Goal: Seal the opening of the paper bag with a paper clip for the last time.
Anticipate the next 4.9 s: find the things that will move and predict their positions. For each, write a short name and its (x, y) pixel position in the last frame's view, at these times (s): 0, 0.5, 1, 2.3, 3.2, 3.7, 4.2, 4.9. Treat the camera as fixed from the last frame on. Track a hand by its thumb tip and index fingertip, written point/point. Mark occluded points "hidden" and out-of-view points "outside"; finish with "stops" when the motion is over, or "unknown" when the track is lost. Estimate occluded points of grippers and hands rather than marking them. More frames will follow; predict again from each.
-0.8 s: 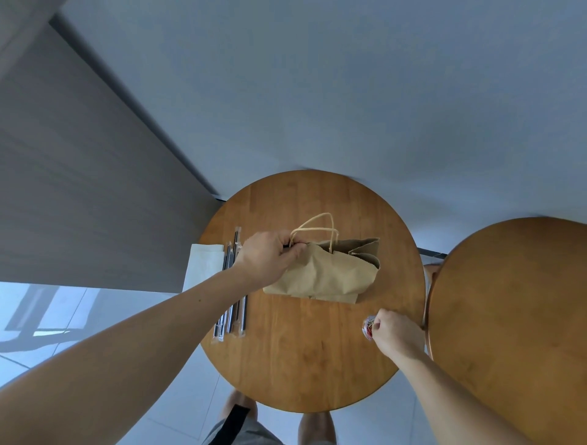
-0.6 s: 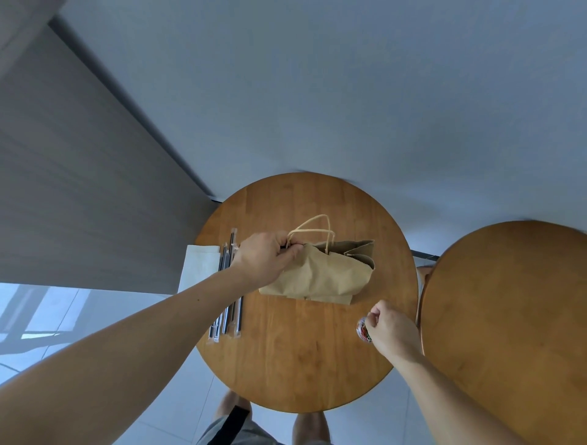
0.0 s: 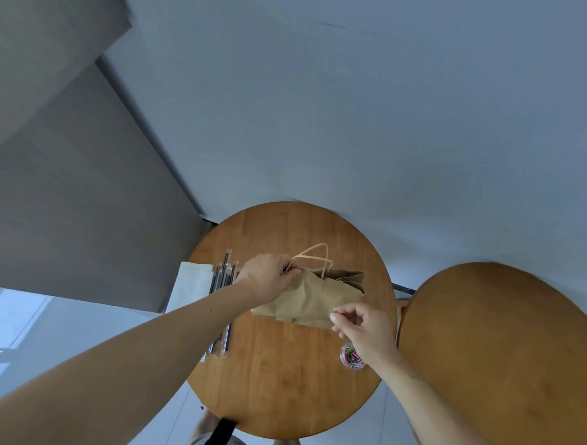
brown paper bag with handles: (308, 298) (296, 303) (298, 303) (298, 304) (297, 301) (303, 296) (298, 289) (112, 160)
red paper clip: hidden hidden hidden hidden (300, 276) (300, 273) (293, 256) outside
left hand: (296, 267)/(295, 274) (293, 270)/(292, 276) (297, 267)/(291, 275) (292, 269)/(286, 277) (288, 275)/(290, 263) (258, 286)/(256, 289) (247, 268)/(252, 273) outside
right hand: (333, 315)/(334, 314) (309, 276)/(305, 271) (313, 271)/(306, 260) (302, 268)/(306, 269) (312, 279)/(316, 279) (344, 289)/(349, 267) (344, 269)/(347, 280) (246, 48)/(240, 59)

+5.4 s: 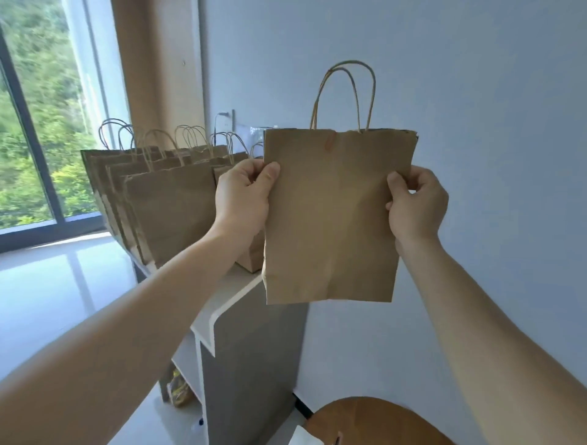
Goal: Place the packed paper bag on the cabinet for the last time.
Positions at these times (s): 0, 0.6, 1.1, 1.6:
brown paper bag with handles: (334, 216) (171, 210) (179, 245) (198, 237)
red paper clip: (329, 143) (156, 149) (174, 197) (189, 190)
left hand: (275, 163)/(278, 173) (103, 168)/(107, 173) (139, 231)/(134, 241) (162, 221)/(159, 236)
right hand: (394, 173)/(394, 170) (219, 168)/(219, 167) (216, 203)/(215, 185) (230, 184)/(225, 180)

